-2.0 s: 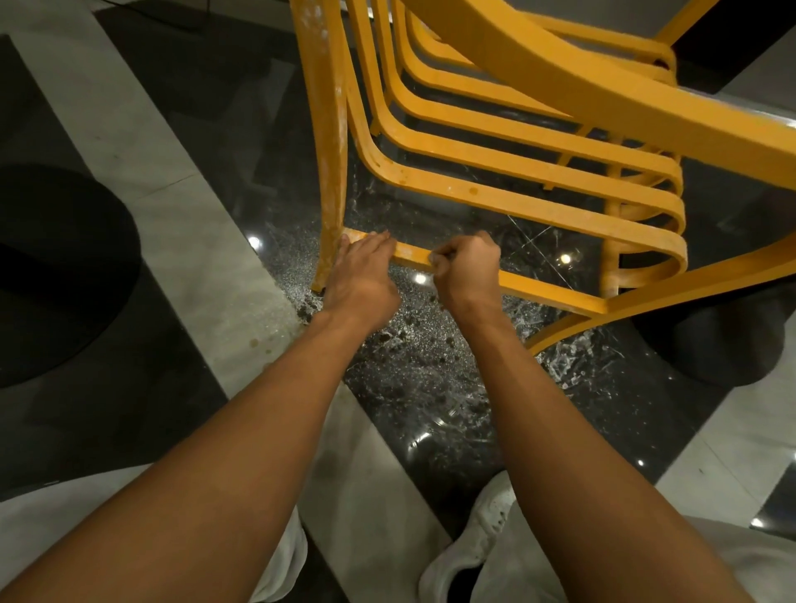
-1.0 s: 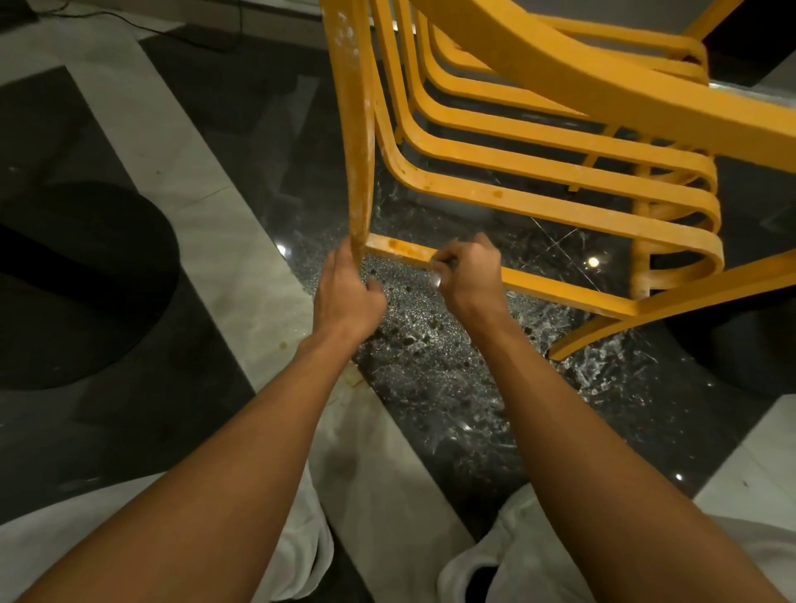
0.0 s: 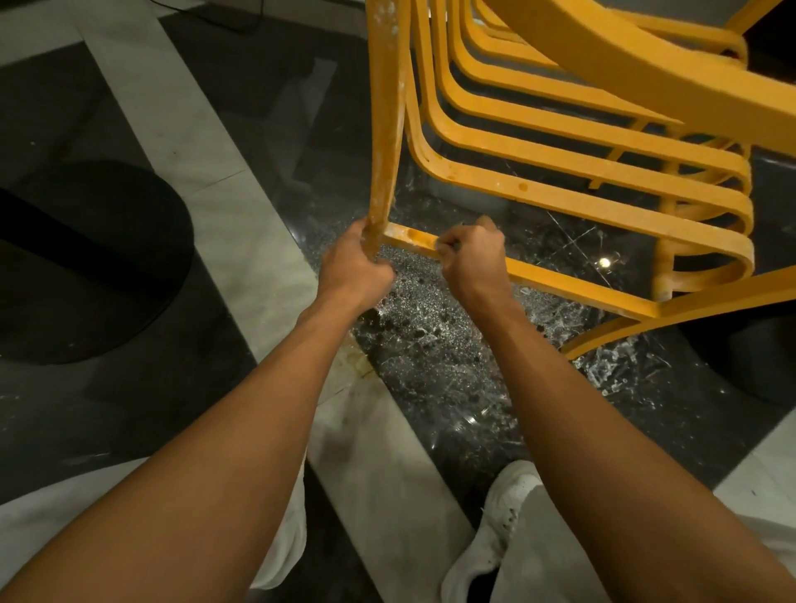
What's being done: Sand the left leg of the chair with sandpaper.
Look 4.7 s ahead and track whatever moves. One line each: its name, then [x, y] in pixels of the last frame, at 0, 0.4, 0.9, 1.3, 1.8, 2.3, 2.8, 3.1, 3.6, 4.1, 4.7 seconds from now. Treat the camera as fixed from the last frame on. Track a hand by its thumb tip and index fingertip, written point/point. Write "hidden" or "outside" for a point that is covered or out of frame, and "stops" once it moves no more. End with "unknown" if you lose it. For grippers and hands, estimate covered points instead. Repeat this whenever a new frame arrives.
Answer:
gray folded sandpaper: [445, 247] [440, 242] [442, 248] [439, 244] [445, 246] [426, 237] [409, 232] [428, 240] [403, 229] [397, 235] [412, 228]
left hand: [386, 258]/[370, 213] [383, 262]/[370, 212] [380, 260]/[373, 215] [378, 259]/[372, 216] [378, 259]/[372, 216] [375, 261]/[372, 215] [374, 260]/[373, 215] [372, 261]/[372, 215] stops
right hand: [447, 243]/[442, 245] [437, 238]/[434, 240] [442, 241]/[438, 244] [440, 239]/[437, 242] [449, 241]/[445, 246] [430, 233]/[427, 237] [415, 230]/[410, 234] [432, 234]/[429, 239] [406, 224]/[403, 228] [397, 235]/[392, 237] [406, 225]/[402, 229]

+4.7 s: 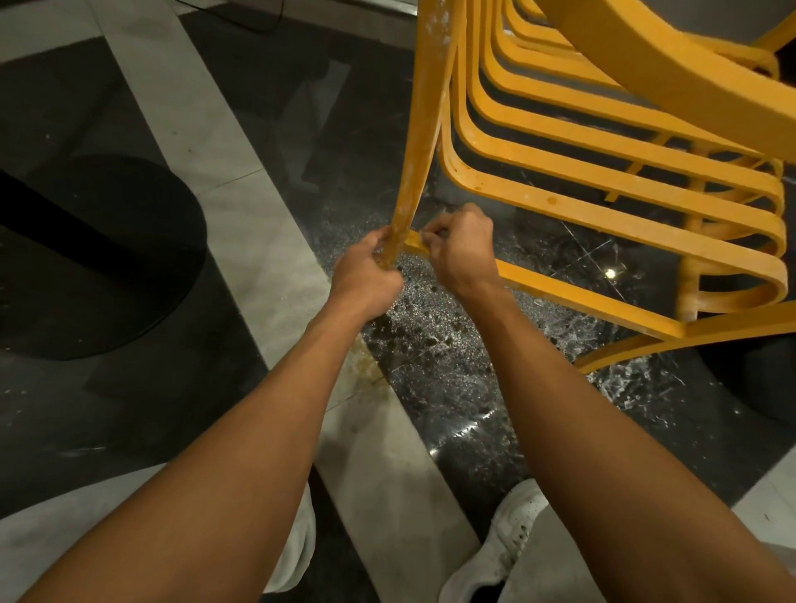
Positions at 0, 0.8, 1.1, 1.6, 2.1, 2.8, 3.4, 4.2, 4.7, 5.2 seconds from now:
gray folded sandpaper: [433, 237] [432, 230] [425, 250] [415, 238] [442, 236] [417, 239] [418, 229] [421, 223] [420, 226] [421, 213]
left hand: [391, 276]/[393, 224] [395, 274]/[394, 224] [392, 275]/[395, 223] [391, 269]/[393, 227] [391, 254]/[400, 217] [387, 234]/[401, 204] [396, 231]/[416, 201] [403, 227]/[414, 195] stops
right hand: [427, 234]/[423, 238] [429, 230]/[422, 231] [425, 251]/[419, 254] [415, 241]/[411, 238] [434, 230]/[446, 220] [416, 229]/[420, 226] [424, 216]/[423, 214] [425, 209]/[425, 206] [417, 209]/[420, 205] [428, 201]/[430, 191]

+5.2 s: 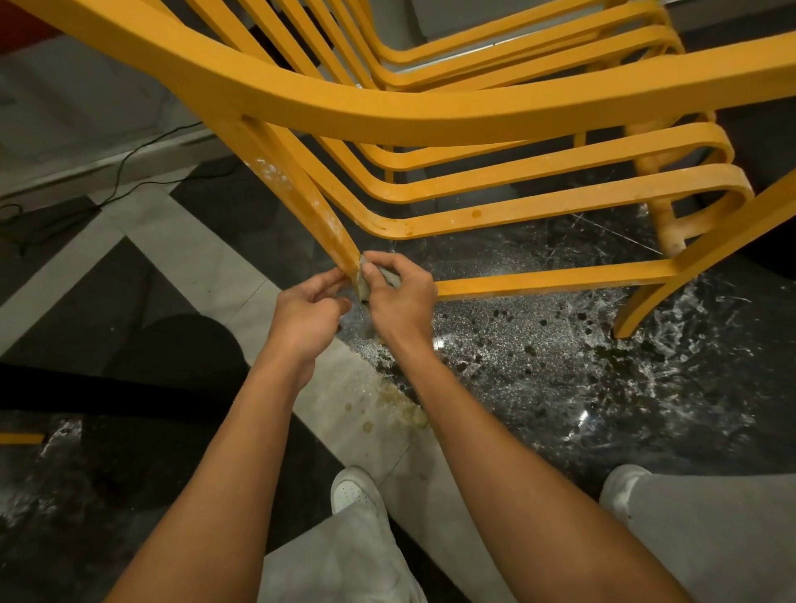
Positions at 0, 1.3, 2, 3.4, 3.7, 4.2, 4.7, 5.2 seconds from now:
gray folded sandpaper: [368, 279] [373, 278] [364, 271] [359, 254] [350, 246] [359, 257] [355, 255] [334, 229]
left hand: [346, 303]/[349, 267] [348, 303]/[350, 267] [339, 297]/[343, 258] [322, 276]/[328, 239] [315, 271]/[322, 230] [314, 269]/[322, 230] [303, 265]/[314, 229] [299, 253]/[307, 221]
right hand: [368, 266]/[367, 257] [373, 267]/[376, 263] [364, 259]/[364, 252] [354, 236]/[350, 232] [350, 226]/[348, 222] [352, 237]/[349, 231] [351, 234]/[345, 228] [332, 208]/[328, 199]

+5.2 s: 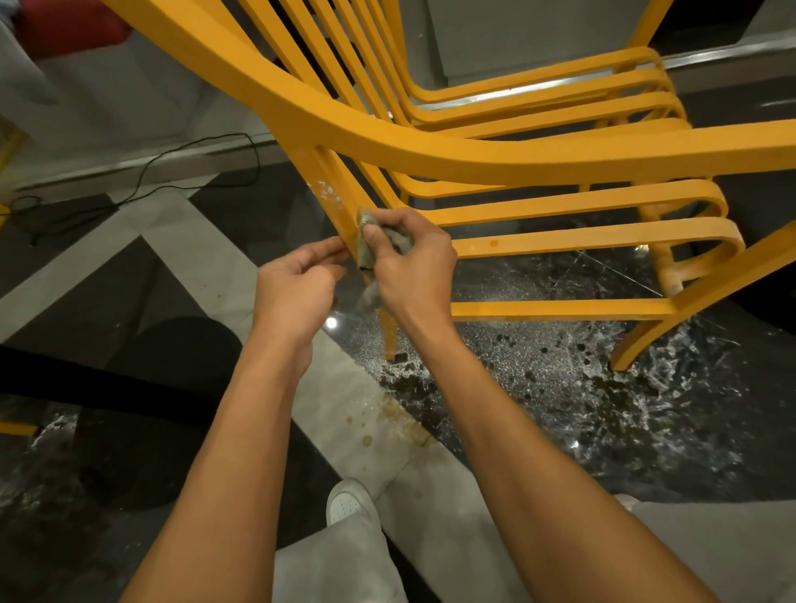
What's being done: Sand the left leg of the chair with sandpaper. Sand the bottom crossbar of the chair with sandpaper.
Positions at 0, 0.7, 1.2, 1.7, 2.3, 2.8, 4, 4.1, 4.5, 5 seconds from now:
gray folded sandpaper: [372, 246] [371, 246] [379, 260] [373, 242] [362, 228] [347, 295] [358, 304] [349, 298] [322, 235] [331, 215]
left hand: [339, 265]/[348, 238] [338, 270]/[348, 236] [335, 265]/[345, 235] [335, 270]/[343, 231] [334, 270]/[344, 232] [326, 296]/[322, 281] [321, 259]/[311, 247] [311, 249]/[308, 240] [274, 201]/[267, 192] [311, 187]/[305, 191]
right hand: [372, 228]/[370, 219] [370, 229]/[368, 222] [377, 240]/[373, 235] [371, 220]/[365, 214] [362, 204]/[357, 195] [348, 276]/[346, 226] [351, 260]/[329, 249] [347, 259]/[318, 239] [363, 191]/[341, 173] [427, 147]/[413, 125]

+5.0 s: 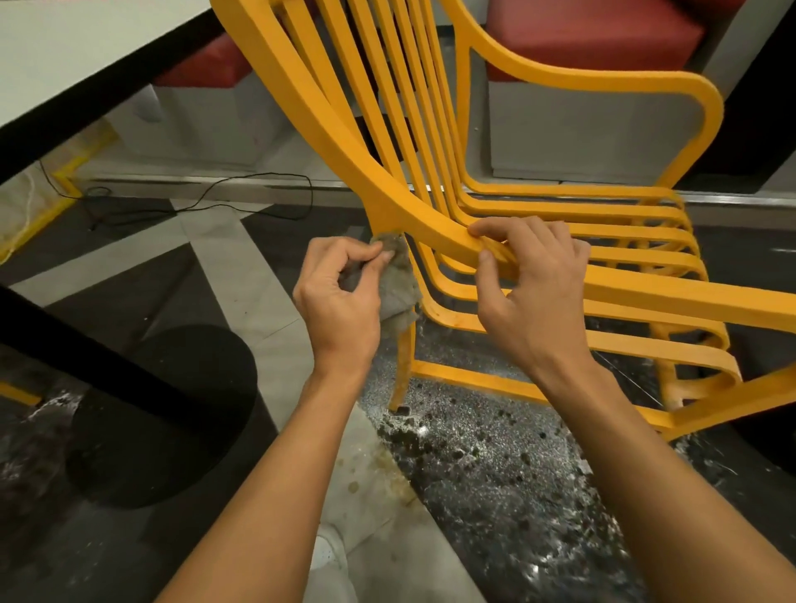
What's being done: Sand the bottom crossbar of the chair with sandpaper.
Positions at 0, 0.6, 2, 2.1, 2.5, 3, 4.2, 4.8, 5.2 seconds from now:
gray folded sandpaper: [392, 281] [392, 269] [405, 427] [406, 423] [414, 417] [416, 414] [416, 410] [423, 406] [424, 402]
left hand: [381, 256]/[376, 258] [372, 233]/[367, 236] [380, 423]/[385, 424] [387, 415]/[386, 416] [396, 409]/[391, 407] [399, 405]/[393, 403] [400, 404]/[396, 400] [402, 398]/[399, 396] [402, 394]/[399, 391]
right hand: [484, 250]/[476, 231] [483, 250]/[473, 232] [433, 369]/[428, 355] stops

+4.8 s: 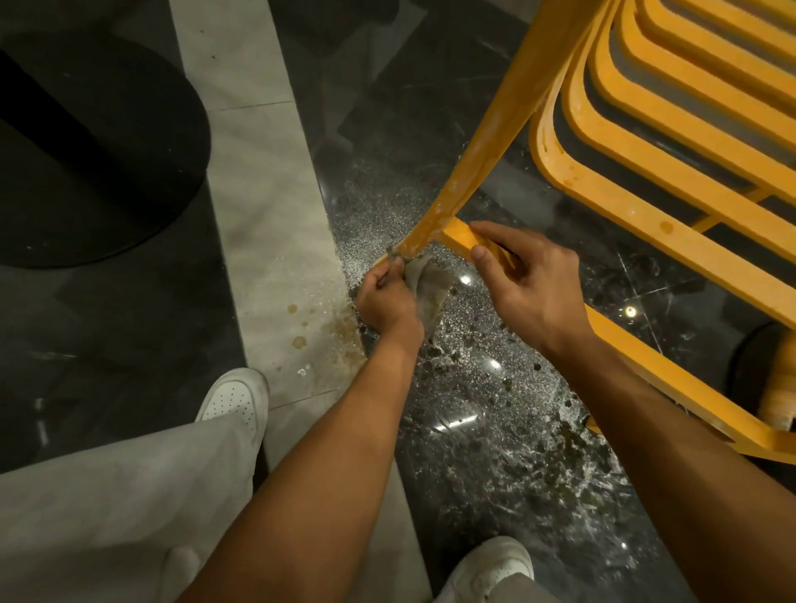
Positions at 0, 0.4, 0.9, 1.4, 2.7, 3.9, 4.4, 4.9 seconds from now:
gray folded sandpaper: [427, 287] [430, 283] [440, 279] [447, 281] [450, 271] [451, 268] [461, 258] [463, 252]
left hand: [402, 266]/[400, 261] [405, 260]/[403, 255] [410, 255]/[408, 250] [415, 248]/[414, 248] [427, 235]/[421, 237] [430, 226]/[426, 227] [443, 224]/[436, 226] [443, 209]/[436, 213]
right hand: [479, 244]/[477, 223] [480, 245]/[476, 224] [479, 246]/[476, 222] [482, 241]/[475, 220] [496, 229]/[490, 241] [493, 276]/[491, 229] [491, 244]/[485, 236] [503, 231]/[487, 248]

